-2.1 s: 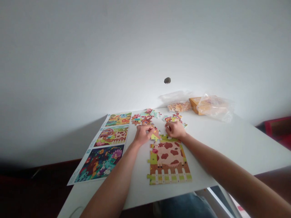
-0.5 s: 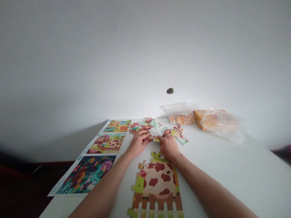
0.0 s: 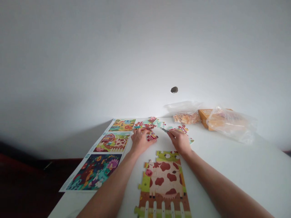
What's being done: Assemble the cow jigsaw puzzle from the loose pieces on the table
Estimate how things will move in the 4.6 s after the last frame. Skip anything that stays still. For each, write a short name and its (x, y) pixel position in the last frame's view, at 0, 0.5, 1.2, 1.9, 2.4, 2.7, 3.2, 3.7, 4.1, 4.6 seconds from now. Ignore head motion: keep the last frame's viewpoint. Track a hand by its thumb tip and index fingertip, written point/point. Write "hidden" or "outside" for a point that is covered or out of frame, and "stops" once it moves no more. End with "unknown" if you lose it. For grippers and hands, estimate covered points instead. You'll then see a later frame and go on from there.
dark red barn puzzle piece: (152, 137) (156, 139) (156, 141) (156, 141) (161, 140) (163, 139) hidden hidden hidden hidden
left hand: (154, 140)/(149, 133) (151, 140)/(157, 138) (149, 135)/(147, 127) (147, 135)/(143, 128) (148, 136)/(151, 132) (151, 138)/(151, 134) (155, 140)/(156, 135) (158, 141)/(157, 132) (154, 138)/(155, 133) (155, 140)/(156, 129)
right hand: (169, 133)/(168, 134) (175, 135)/(169, 130) (163, 141)/(161, 138) (164, 142)/(161, 139) (162, 142)/(163, 141) (158, 149)/(157, 143) (159, 147)/(157, 137) (165, 140)/(164, 139) (162, 128)/(160, 123) (159, 141)/(155, 132)

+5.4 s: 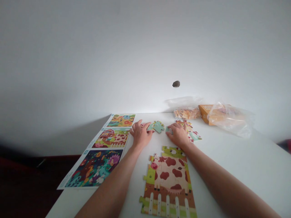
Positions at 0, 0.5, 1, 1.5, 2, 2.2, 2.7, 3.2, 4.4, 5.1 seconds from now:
pale blue-green sky puzzle piece: (152, 127) (161, 137) (161, 134) (161, 133) (161, 129) (157, 127) (163, 130) (165, 131) (160, 130) (159, 131)
left hand: (151, 131)/(151, 124) (161, 140)/(162, 134) (154, 134)/(153, 125) (154, 132)/(155, 126) (158, 133)/(159, 123) (152, 128)/(155, 121) (156, 134)/(154, 126) (153, 129)/(152, 127) (155, 129)/(155, 128) (146, 133)/(151, 134)
right hand: (168, 131)/(168, 128) (167, 133)/(163, 127) (167, 135)/(164, 130) (165, 135)/(165, 127) (166, 129)/(163, 123) (166, 130)/(162, 125) (167, 128)/(166, 131) (169, 128)/(170, 132) (164, 134)/(162, 135) (165, 133)/(163, 134)

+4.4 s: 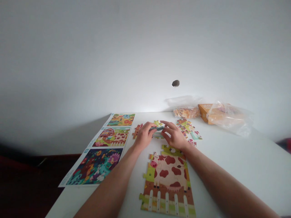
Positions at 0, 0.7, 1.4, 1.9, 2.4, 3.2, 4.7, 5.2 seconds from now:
pale blue-green sky puzzle piece: (159, 129) (158, 130) (162, 132) (171, 129) (168, 135) (149, 127) (165, 136) (165, 138)
left hand: (154, 128)/(155, 127) (146, 132)/(151, 133) (158, 132)/(160, 127) (165, 143)/(164, 139) (161, 144)/(161, 139) (149, 131)/(149, 123) (164, 147)/(168, 148) (162, 142)/(165, 144)
right hand: (163, 133)/(162, 134) (164, 132)/(163, 133) (165, 129)/(164, 130) (175, 126)/(174, 128) (173, 130)/(173, 132) (170, 131)/(166, 130) (167, 134)/(166, 130) (166, 134)/(165, 132)

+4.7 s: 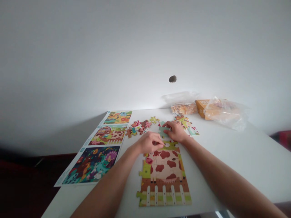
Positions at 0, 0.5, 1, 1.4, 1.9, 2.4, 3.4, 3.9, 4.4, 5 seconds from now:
left hand: (162, 144)/(165, 144) (160, 139)/(163, 140) (156, 131)/(158, 130) (156, 132)/(159, 131) (156, 132)/(159, 131) (158, 135)/(159, 130) (157, 135)/(158, 131) stops
right hand: (165, 131)/(163, 127) (164, 131)/(163, 129) (162, 133)/(160, 131) stops

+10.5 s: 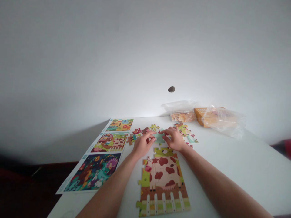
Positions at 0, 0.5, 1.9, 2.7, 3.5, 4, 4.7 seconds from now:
pale blue-green sky puzzle piece: (159, 138) (165, 133) (163, 132) (157, 137) (161, 134) (162, 132) (155, 135)
left hand: (155, 139)/(156, 133) (162, 157)/(162, 147) (161, 148)/(159, 137) (158, 145)/(157, 133) (146, 137)/(142, 129) (146, 137)/(145, 130) (153, 139)/(156, 131)
right hand: (164, 137)/(160, 134) (171, 132)/(168, 130) (170, 130)/(166, 129) (163, 139)/(158, 133) (166, 136)/(163, 131) (166, 134)/(163, 129) (162, 137)/(160, 134)

